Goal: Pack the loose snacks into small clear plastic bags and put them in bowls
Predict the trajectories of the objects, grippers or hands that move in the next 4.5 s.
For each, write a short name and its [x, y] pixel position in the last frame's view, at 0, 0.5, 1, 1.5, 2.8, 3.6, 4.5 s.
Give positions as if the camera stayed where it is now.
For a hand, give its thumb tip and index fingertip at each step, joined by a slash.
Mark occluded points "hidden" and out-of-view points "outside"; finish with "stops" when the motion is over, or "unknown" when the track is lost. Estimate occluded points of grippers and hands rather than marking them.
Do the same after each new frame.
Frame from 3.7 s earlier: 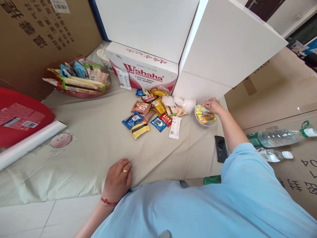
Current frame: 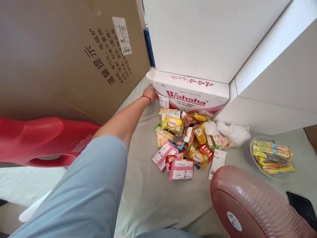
pink plastic bowl: hidden hidden hidden [269, 219] [263, 216] stops
white paper bowl: [151, 77] [147, 84] [143, 91] [180, 187] outside outside outside
wad of clear plastic bags: [237, 134] [237, 134] [237, 134] [237, 134] [243, 127] [234, 130] [234, 130]

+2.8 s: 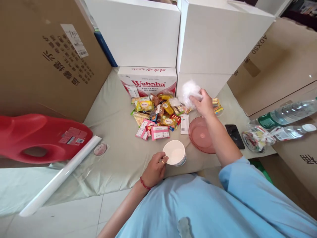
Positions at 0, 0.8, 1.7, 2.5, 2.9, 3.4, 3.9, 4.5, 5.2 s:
white paper bowl: [174, 153] [193, 142] [233, 76] hidden hidden hidden hidden hidden hidden
small clear plastic bag: hidden [201, 98] [201, 98] [198, 98] [178, 139] [162, 157] [160, 159] [173, 158] [168, 154]
left hand: [163, 163]/[170, 160] [183, 155]/[188, 154] [168, 159]/[170, 155] [165, 153]/[169, 154] [171, 156]/[168, 150] [151, 153]/[153, 157] [150, 149]/[152, 153] [168, 151]/[167, 146] [185, 171]/[179, 159]
right hand: [190, 98]/[195, 92] [207, 154]/[199, 148] [235, 84]/[231, 86] [204, 101]/[201, 97] [180, 138]/[186, 139] [174, 145]/[179, 148] [166, 153]/[167, 155] [175, 148]/[178, 147] [179, 140]/[182, 137]

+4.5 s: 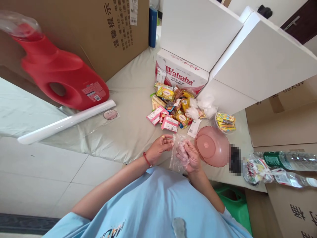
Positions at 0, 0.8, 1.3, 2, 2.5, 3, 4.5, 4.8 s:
small clear plastic bag: [180, 152] [180, 146] [172, 158] [155, 142] [161, 148] [170, 152] [159, 149] [156, 147]
yellow cake packet with oval label: [181, 118] [181, 118] [181, 118] [181, 118] [181, 118] [179, 117] [161, 152] [161, 152]
left hand: [176, 144]/[173, 140] [191, 169]/[185, 156] [150, 133]/[148, 139] [146, 141]/[138, 141] [137, 146]/[135, 141] [155, 151]/[160, 150] [140, 140]/[138, 137] [138, 153]/[146, 149]
right hand: [185, 144]/[185, 145] [195, 138]/[195, 137] [200, 153]/[197, 146] [161, 147]/[154, 143] [186, 163]/[181, 165] [183, 122]/[181, 117] [180, 149]/[178, 147] [168, 140]/[162, 137]

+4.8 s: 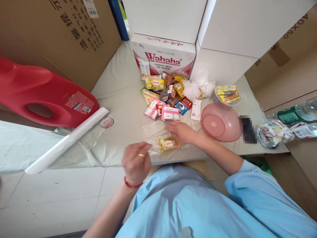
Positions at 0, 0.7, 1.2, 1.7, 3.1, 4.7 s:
small clear plastic bag: [162, 139] [164, 137] [168, 137] [160, 141] [161, 137] [216, 127]
yellow cake packet with oval label: [168, 143] [171, 139] [172, 140] [166, 141] [161, 137] [216, 127]
pink and white snack packet: [170, 114] [180, 108] stops
left hand: [145, 149]/[152, 143] [167, 147]/[173, 143] [167, 146]/[174, 143] [140, 143]/[146, 139] [165, 151]/[171, 147] [153, 148]/[157, 147]
right hand: [172, 130]/[166, 129] [164, 124]/[166, 116] [167, 125]/[167, 124] [170, 146]/[164, 146] [164, 138]/[163, 138] unknown

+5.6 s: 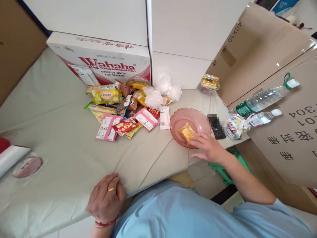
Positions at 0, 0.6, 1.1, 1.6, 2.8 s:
pink plastic bowl: [190, 128] [194, 102] [193, 105] stops
small clear plastic bag: hidden hidden [159, 95] [155, 147] [135, 157]
left hand: [117, 181]/[122, 178] [117, 182]/[122, 178] [117, 184]/[122, 178] [134, 169]/[131, 163] [128, 160]/[125, 160]
right hand: [194, 150]/[189, 142] [178, 100]/[176, 101] [164, 91]/[163, 91] [160, 141]/[165, 141] [143, 168]/[144, 165]

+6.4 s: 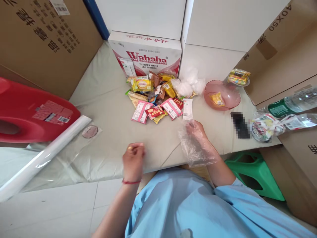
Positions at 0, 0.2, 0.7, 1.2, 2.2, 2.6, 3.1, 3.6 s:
small clear plastic bag: [196, 145] [195, 144] [186, 142] [159, 145] [177, 146] [176, 146] [171, 150] [175, 151]
golden yellow snack packet: [168, 89] [168, 89] [168, 89] [168, 89] [168, 89] [169, 88] [174, 146] [177, 146]
pink and white snack packet: [171, 108] [171, 108] [171, 108] [171, 108] [171, 108] [171, 108] [171, 108] [179, 127]
left hand: [143, 144]/[142, 146] [134, 154]/[129, 154] [178, 146]/[178, 149] [121, 170]/[123, 166] [162, 147]/[160, 134] [162, 147]/[160, 134] stops
right hand: [186, 124]/[187, 128] [187, 125]/[187, 129] [187, 124]/[187, 127] [182, 124]/[184, 129] [192, 116]/[190, 117] [171, 93]/[173, 88] [182, 147]/[173, 141] [177, 125]/[183, 120]

